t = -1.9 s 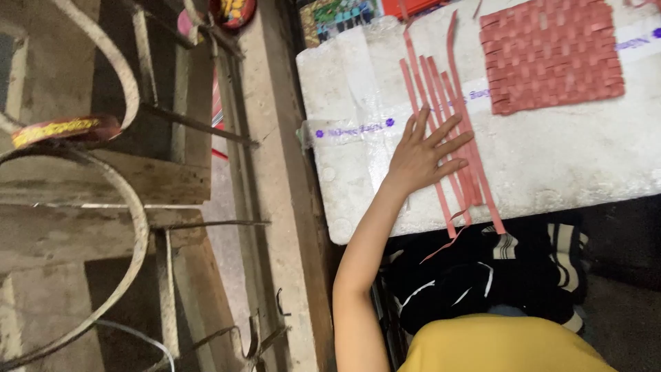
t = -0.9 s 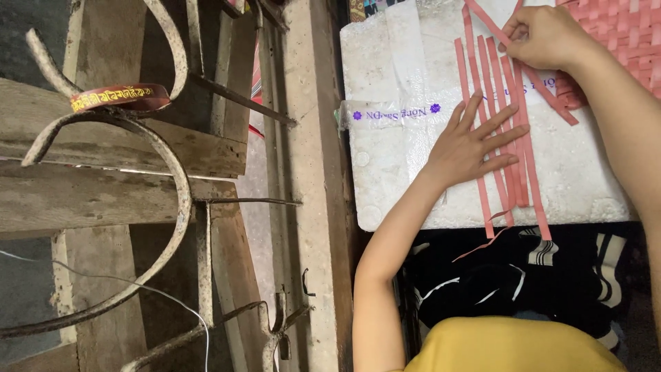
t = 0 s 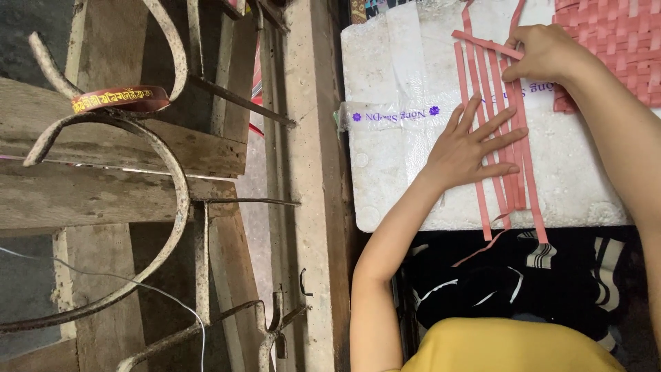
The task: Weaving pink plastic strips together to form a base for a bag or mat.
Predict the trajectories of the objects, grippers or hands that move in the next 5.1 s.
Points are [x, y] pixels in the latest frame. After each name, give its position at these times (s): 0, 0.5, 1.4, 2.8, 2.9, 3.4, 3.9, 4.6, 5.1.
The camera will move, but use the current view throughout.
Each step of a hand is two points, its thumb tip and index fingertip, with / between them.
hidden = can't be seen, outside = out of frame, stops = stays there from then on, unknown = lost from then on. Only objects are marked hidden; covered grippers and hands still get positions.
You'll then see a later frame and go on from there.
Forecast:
pink plastic strip: [506, 51] [509, 49] [511, 45] [509, 50] [509, 50] [508, 48] [509, 46] [511, 41] [513, 23]
right hand: [506, 79]/[513, 58] [503, 77]/[508, 62] [502, 74]/[505, 68] [508, 89]/[509, 49] [507, 88]/[515, 60] [507, 87]/[514, 57] [502, 79]/[512, 64] [494, 58]/[512, 58] [529, 26]/[521, 43]

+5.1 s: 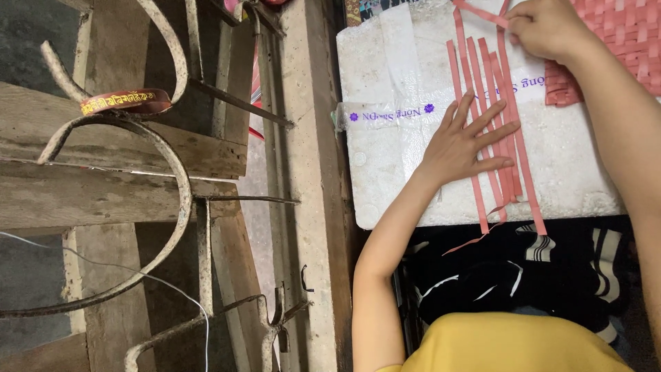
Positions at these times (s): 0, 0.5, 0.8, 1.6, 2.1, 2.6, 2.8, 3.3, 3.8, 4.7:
pink plastic strip: [502, 22] [535, 5] [520, 71] [545, 82] [503, 39] [489, 34] [486, 37] [484, 34] [503, 42] [490, 70]
right hand: [517, 24]/[510, 41] outside/[529, 22] [532, 71]/[526, 81] [550, 88]/[544, 78] [512, 35]/[501, 38] [513, 40]/[497, 41] [509, 37]/[493, 43] [506, 34]/[488, 39] [493, 37]/[485, 33] [491, 64]/[478, 68]

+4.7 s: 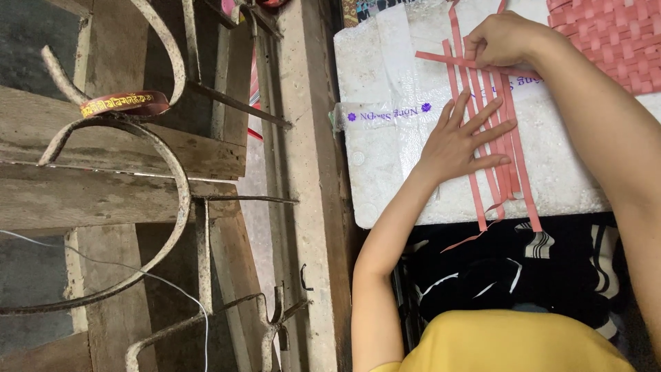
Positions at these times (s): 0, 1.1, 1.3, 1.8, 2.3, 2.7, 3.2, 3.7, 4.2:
pink plastic strip: [485, 67] [478, 63] [487, 71] [494, 82] stops
woven pink mat: [609, 39] [609, 39] [609, 39] [609, 39] [609, 39] [609, 39] [626, 27] [634, 26] [635, 27]
right hand: [486, 61]/[474, 66] [494, 49]/[473, 63] [504, 52]/[469, 68] [487, 49]/[464, 68] [524, 78]/[520, 68] [552, 67]/[538, 79] [527, 72]/[522, 77] [536, 78]/[519, 73] [524, 77]/[531, 61]

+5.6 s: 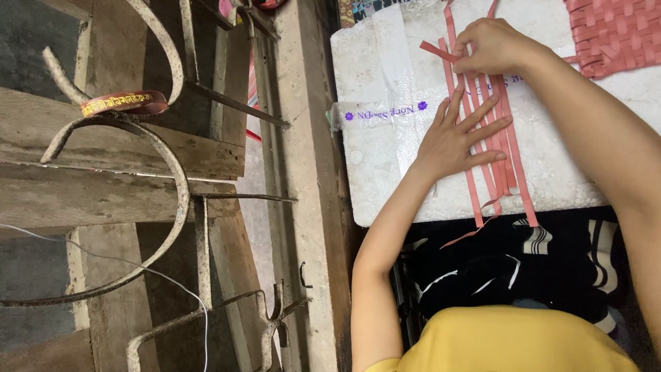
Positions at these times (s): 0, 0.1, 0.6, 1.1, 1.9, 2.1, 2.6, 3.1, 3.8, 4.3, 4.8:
pink plastic strip: [461, 60] [459, 60] [481, 70] [483, 69] [483, 77] [483, 76] [482, 71] [484, 67] [482, 65] [484, 66] [480, 88]
right hand: [457, 70]/[459, 65] [457, 72]/[457, 66] [457, 39]/[466, 38] [460, 40]/[460, 38] [461, 49]/[447, 38] [461, 47]/[448, 38] [463, 42]/[454, 31] [469, 33]/[463, 28] [467, 33]/[463, 28] [465, 33]/[461, 26] [464, 59]/[459, 40]

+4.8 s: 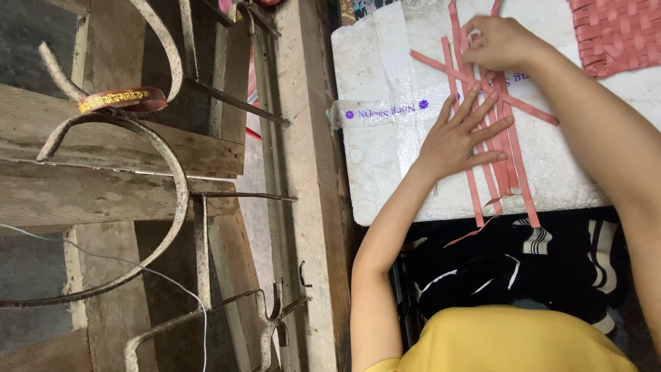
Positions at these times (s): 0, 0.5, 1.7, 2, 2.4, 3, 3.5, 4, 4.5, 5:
pink plastic strip: [483, 87] [443, 71] [492, 101] [491, 106] [489, 107] [491, 108] [490, 112] stops
left hand: [503, 159]/[512, 118] [503, 158]/[510, 118] [503, 160]/[509, 120] [502, 161]/[486, 112] [505, 157]/[471, 102] [503, 158]/[480, 105] [502, 157]/[478, 106] [500, 155]/[479, 109] [499, 158]/[482, 119] [501, 161]/[481, 121]
right hand: [467, 57]/[462, 38] [473, 69]/[469, 77] [507, 113]/[502, 97] [519, 116]/[504, 105] [511, 123]/[501, 113] [508, 131]/[503, 115] [494, 141]/[494, 100] [498, 149]/[493, 111] [501, 151]/[496, 119] [501, 153]/[499, 106]

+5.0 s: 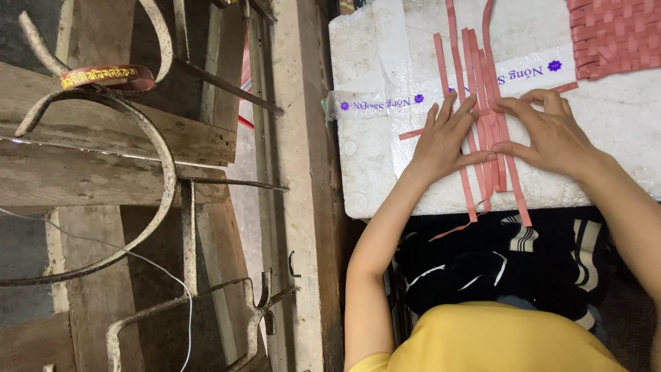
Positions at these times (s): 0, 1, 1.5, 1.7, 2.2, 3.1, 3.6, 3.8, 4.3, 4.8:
pink plastic strip: [454, 127] [454, 127] [448, 126] [448, 128] [452, 126] [454, 125] [445, 125] [439, 127] [402, 94] [446, 121]
left hand: [494, 159]/[476, 119] [495, 157]/[474, 98] [483, 162]/[468, 112] [467, 156]/[449, 107] [456, 159]/[445, 112] [425, 103]/[426, 93] [443, 89]/[440, 98] [438, 91]/[432, 86] [398, 102]/[398, 92] [435, 90]/[438, 85]
right hand: [494, 151]/[494, 103] [497, 154]/[479, 124] [494, 151]/[478, 124] [493, 153]/[478, 124] [493, 159]/[477, 126] [477, 168]/[478, 124] stops

